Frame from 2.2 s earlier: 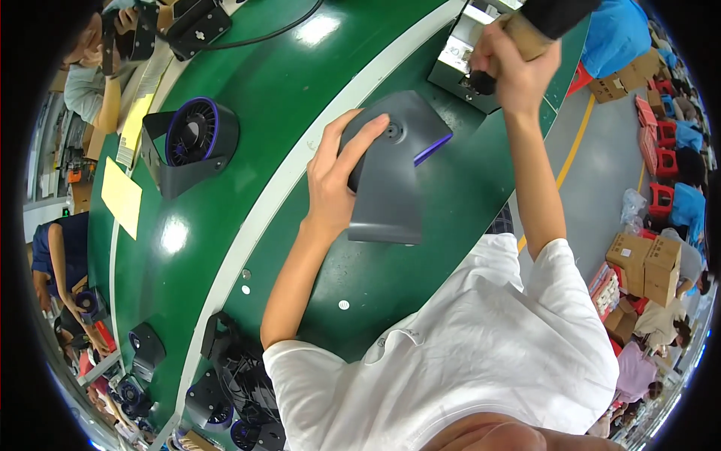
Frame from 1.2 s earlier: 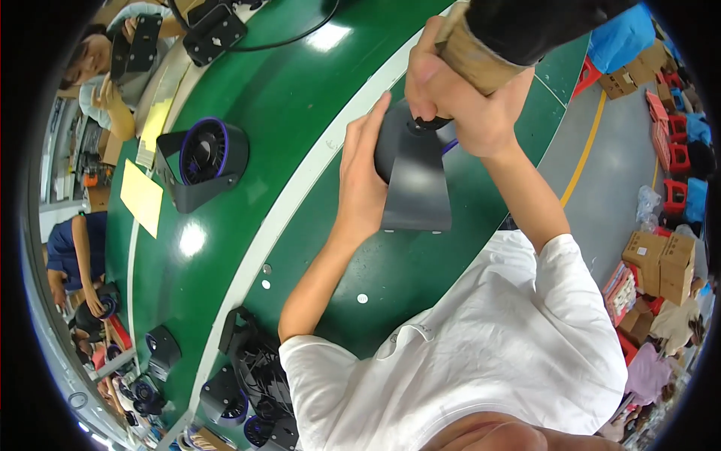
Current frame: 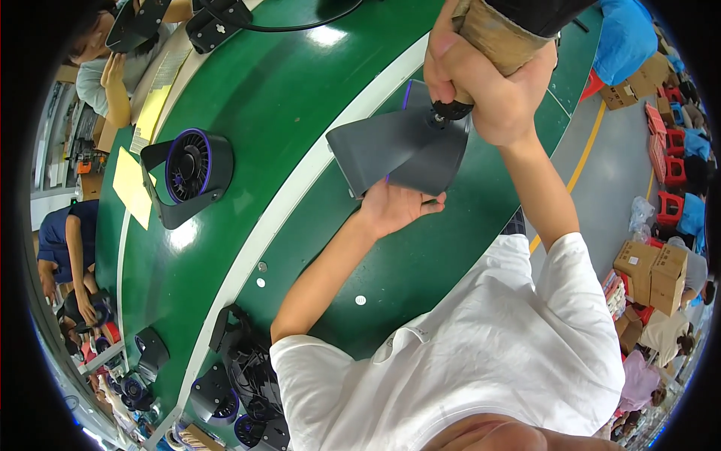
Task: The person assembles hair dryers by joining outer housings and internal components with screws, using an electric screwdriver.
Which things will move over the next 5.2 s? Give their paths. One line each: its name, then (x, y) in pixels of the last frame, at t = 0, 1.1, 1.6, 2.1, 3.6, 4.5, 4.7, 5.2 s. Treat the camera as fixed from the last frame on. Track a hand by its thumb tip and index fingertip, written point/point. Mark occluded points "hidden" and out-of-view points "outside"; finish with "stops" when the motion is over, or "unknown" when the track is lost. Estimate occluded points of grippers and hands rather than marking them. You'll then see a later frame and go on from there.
electric screwdriver with taped grip: (513, 23) (539, 95) (548, 107) (564, 87) (512, 10) (545, 14) (524, 8) outside
gray fan housing with purple ring and bracket: (406, 147) (264, 75) stops
gray fan housing with purple ring and bracket: hidden outside outside (313, 2) (447, 123) (432, 122) (433, 116) (434, 115)
left hand: (393, 146)/(446, 165) (177, 96)/(175, 89) outside (281, 16)/(255, 6) (434, 128)/(428, 76) (421, 136)/(462, 150) (424, 130)/(461, 144) (423, 130)/(461, 136)
right hand: (450, 29)/outside (510, 92)/(528, 68) (511, 101)/(528, 77) (561, 92)/(544, 58) (597, 10)/outside (584, 11)/outside outside outside

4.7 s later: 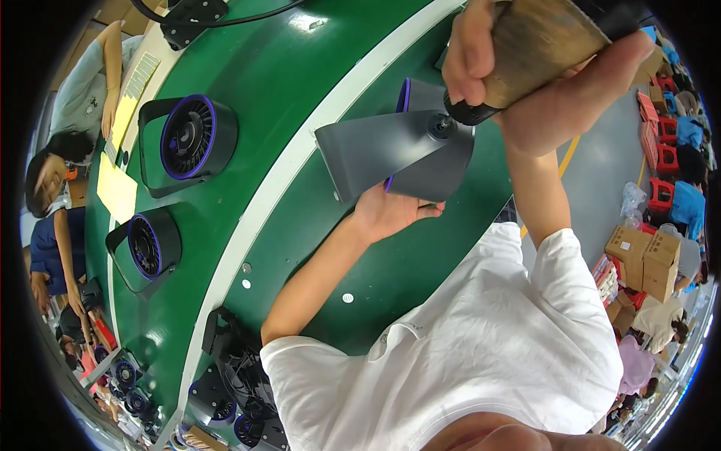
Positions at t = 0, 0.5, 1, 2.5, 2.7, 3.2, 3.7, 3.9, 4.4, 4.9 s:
electric screwdriver with taped grip: (558, 34) (524, 19) (535, 26) (551, 88) (555, 92) (560, 95) (570, 24) (556, 17) (572, 4) (541, 11)
gray fan housing with purple ring and bracket: (403, 147) (406, 140) (410, 128) (222, 81) stops
gray fan housing with purple ring and bracket: hidden hidden hidden outside outside outside (332, 39) (403, 109) (429, 132) (434, 135)
left hand: (396, 151)/(439, 170) (397, 147)/(441, 155) (400, 140)/(443, 146) outside outside outside (298, 36)/(274, 12) (383, 117)/(364, 74) (424, 134)/(425, 87) (424, 134)/(422, 80)

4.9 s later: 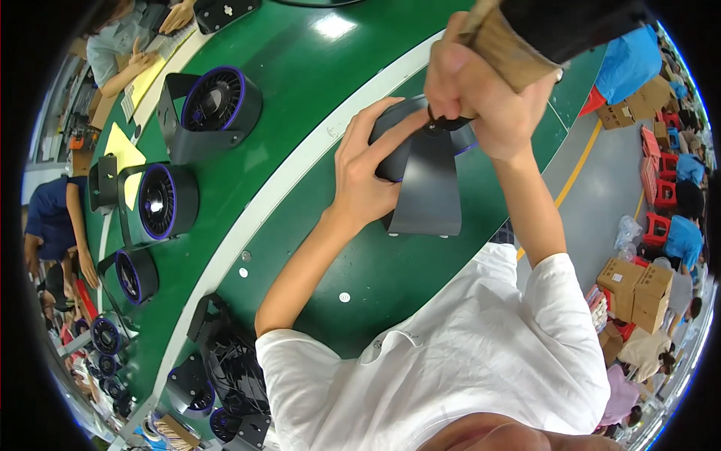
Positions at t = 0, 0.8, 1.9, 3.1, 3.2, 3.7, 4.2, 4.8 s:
electric screwdriver with taped grip: (530, 34) (543, 35) (571, 59) (549, 88) (563, 73) (545, 41) (551, 27) (532, 27)
gray fan housing with purple ring and bracket: (426, 163) (426, 128) (410, 101) (277, 56) stops
gray fan housing with purple ring and bracket: outside outside outside outside outside (407, 131) (429, 140) (429, 140)
left hand: (420, 164)/(421, 110) (404, 143)/(450, 170) (370, 103)/(392, 111) outside outside (410, 118)/(424, 80) (437, 127)/(452, 90) (442, 113)/(451, 74)
right hand: (494, 53)/outside (506, 34)/(515, 26) (516, 54)/(520, 24) (552, 96)/(531, 69) (579, 87)/(549, 50) (550, 57)/(532, 19) (622, 40)/outside (610, 40)/outside

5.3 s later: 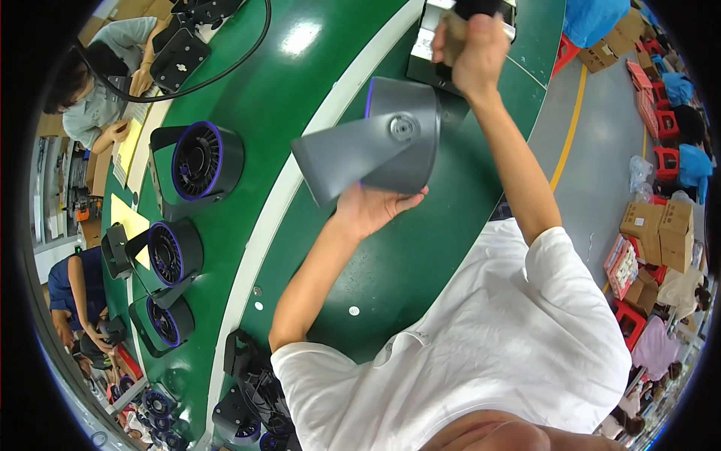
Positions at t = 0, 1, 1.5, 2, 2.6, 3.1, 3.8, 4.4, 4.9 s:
electric screwdriver with taped grip: (467, 16) (405, 24) (406, 14) outside (347, 40) (348, 33) (362, 29) (338, 24) (317, 28)
gray fan housing with purple ring and bracket: (377, 140) (364, 126) (369, 118) (380, 114) (241, 117) (227, 120) (238, 115) hidden hidden
left hand: (366, 147)/(415, 159) (374, 140)/(416, 151) (371, 133)/(415, 143) (370, 129)/(413, 137) (245, 136)/(268, 112) (243, 139)/(271, 117) (238, 143)/(282, 114) (266, 124)/(281, 108) (252, 134)/(268, 105)
right hand: (523, 52)/(477, 21) outside/(347, 22) outside/(352, 18) (532, 21)/outside (348, 60)/(339, 41) (347, 58)/(323, 49) (353, 57)/(331, 48) (327, 58)/(313, 50) (314, 63)/(310, 60)

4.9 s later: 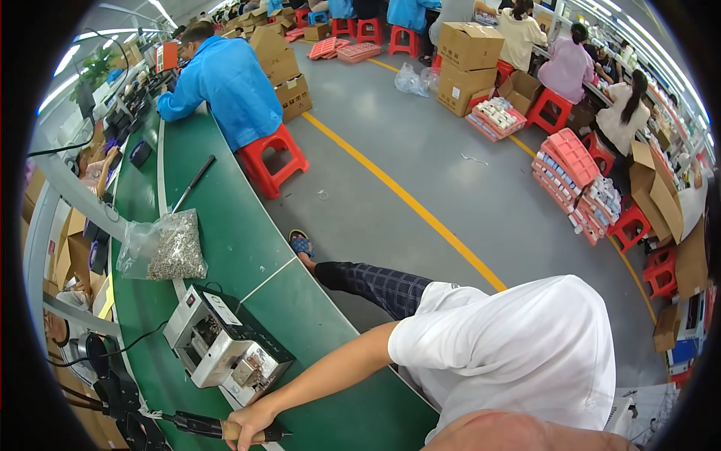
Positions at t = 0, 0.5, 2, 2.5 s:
electric screwdriver with taped grip: (214, 427) (215, 423) (221, 420) (220, 413)

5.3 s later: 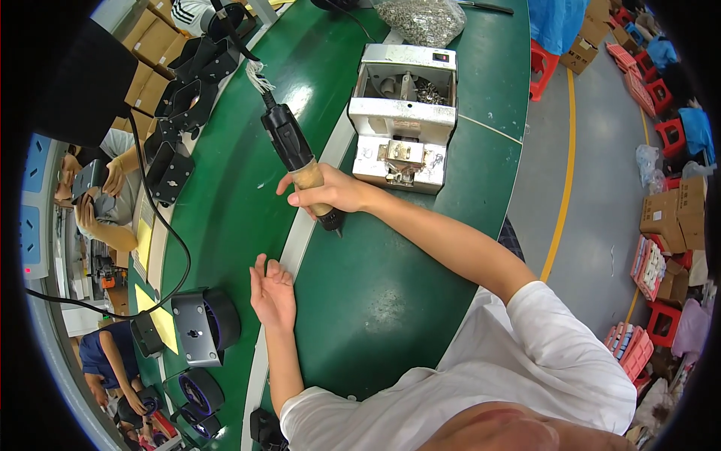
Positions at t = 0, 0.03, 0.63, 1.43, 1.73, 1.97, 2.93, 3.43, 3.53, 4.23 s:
electric screwdriver with taped grip: (297, 158) (297, 158) (299, 157) (305, 155) (310, 146) (305, 151) (296, 159) (301, 152) (297, 153) (308, 146)
right hand: (291, 202)/(284, 195) (291, 202)/(283, 195) (291, 201)/(284, 194) (295, 196)/(285, 188) (299, 191)/(291, 176) (294, 192)/(288, 168) (290, 201)/(285, 175) (295, 195)/(296, 187) (286, 193)/(285, 179) (298, 191)/(292, 163)

